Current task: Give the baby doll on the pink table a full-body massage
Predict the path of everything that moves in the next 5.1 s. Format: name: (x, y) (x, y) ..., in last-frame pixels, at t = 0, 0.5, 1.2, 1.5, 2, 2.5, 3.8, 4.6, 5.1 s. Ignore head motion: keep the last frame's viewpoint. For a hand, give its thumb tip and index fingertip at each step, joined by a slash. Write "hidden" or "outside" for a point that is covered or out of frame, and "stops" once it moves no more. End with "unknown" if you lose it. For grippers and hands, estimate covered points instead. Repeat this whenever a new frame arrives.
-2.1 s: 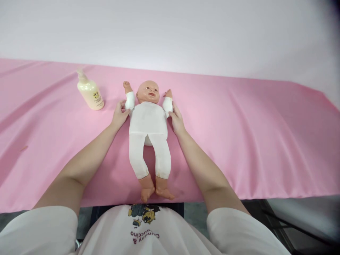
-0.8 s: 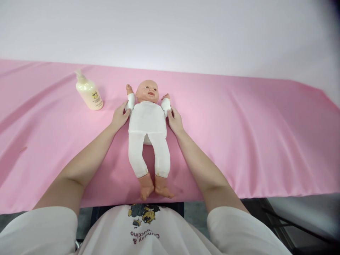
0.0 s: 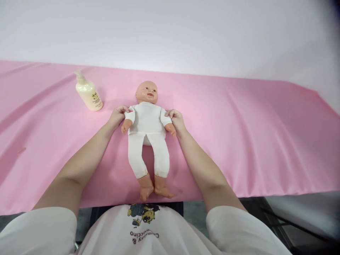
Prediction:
left hand: (130, 116)/(128, 113) (130, 110)/(124, 104) (129, 112)/(127, 105) (130, 113)/(129, 110) (131, 111)/(127, 100) (131, 112)/(130, 101) (131, 115)/(131, 109) (116, 103)/(115, 102) (110, 99)/(113, 101)
right hand: (166, 117)/(171, 118) (166, 111)/(170, 105) (166, 114)/(170, 108) (167, 114)/(171, 113) (168, 109)/(171, 110) (166, 113)/(171, 110) (166, 116)/(169, 114) (175, 114)/(176, 113) (165, 156)/(162, 147)

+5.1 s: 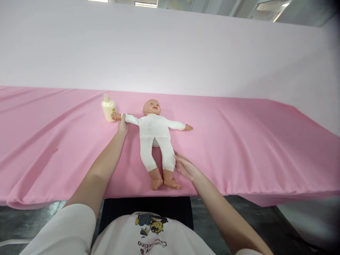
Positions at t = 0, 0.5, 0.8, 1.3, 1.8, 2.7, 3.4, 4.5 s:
left hand: (125, 112)/(126, 114) (141, 119)/(136, 114) (148, 126)/(149, 121) unknown
right hand: (171, 155)/(168, 149) (178, 143)/(167, 147) (164, 135)/(159, 138) (186, 173)/(169, 172) (177, 137)/(166, 143) (181, 171)/(169, 170) (171, 138)/(164, 146) (191, 159)/(176, 162)

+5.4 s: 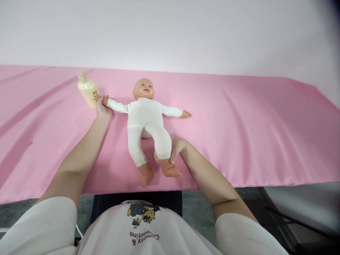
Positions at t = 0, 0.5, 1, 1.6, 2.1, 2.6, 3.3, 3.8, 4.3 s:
left hand: (103, 95)/(104, 97) (128, 99)/(125, 95) (140, 114)/(143, 109) (109, 94)/(104, 91) (142, 121)/(147, 120) (113, 93)/(110, 93) (136, 115)/(139, 112) (123, 102)/(124, 95) (102, 103)/(105, 104)

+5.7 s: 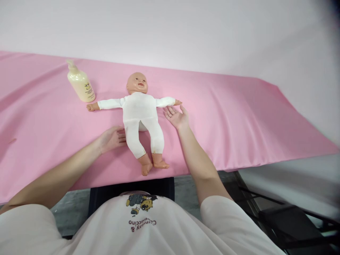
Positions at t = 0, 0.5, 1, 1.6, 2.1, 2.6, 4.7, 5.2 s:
left hand: (125, 128)/(128, 131) (136, 159)/(144, 152) (122, 153)/(133, 165) (117, 124)/(131, 129) (117, 119)/(131, 128) (110, 141)/(130, 138) unknown
right hand: (179, 105)/(173, 105) (173, 102)/(171, 101) (163, 101)/(164, 97) (160, 103)/(160, 94) (155, 105)/(154, 98) (168, 98)/(166, 96) (168, 98)/(164, 101) (152, 107)/(152, 99)

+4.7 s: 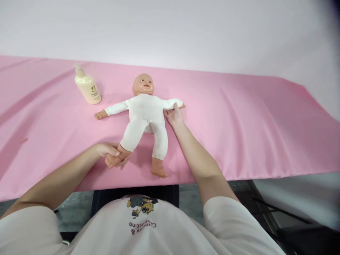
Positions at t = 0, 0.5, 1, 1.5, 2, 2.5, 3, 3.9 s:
right hand: (175, 100)/(170, 102) (157, 109)/(157, 101) (170, 102)/(169, 99) (171, 101)/(169, 99) (158, 109)/(157, 101) (174, 101)/(171, 101) (156, 113)/(152, 106) (166, 103)/(165, 101)

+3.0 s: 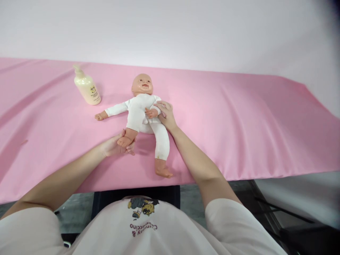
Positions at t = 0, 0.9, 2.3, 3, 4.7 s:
left hand: (124, 127)/(134, 143) (126, 142)/(134, 155) (126, 133)/(138, 144) (132, 162)/(134, 165) (180, 94)/(180, 99)
right hand: (156, 114)/(152, 106) (166, 103)/(165, 101) (156, 111)/(151, 106) (183, 99)/(187, 93) (181, 97)/(176, 93)

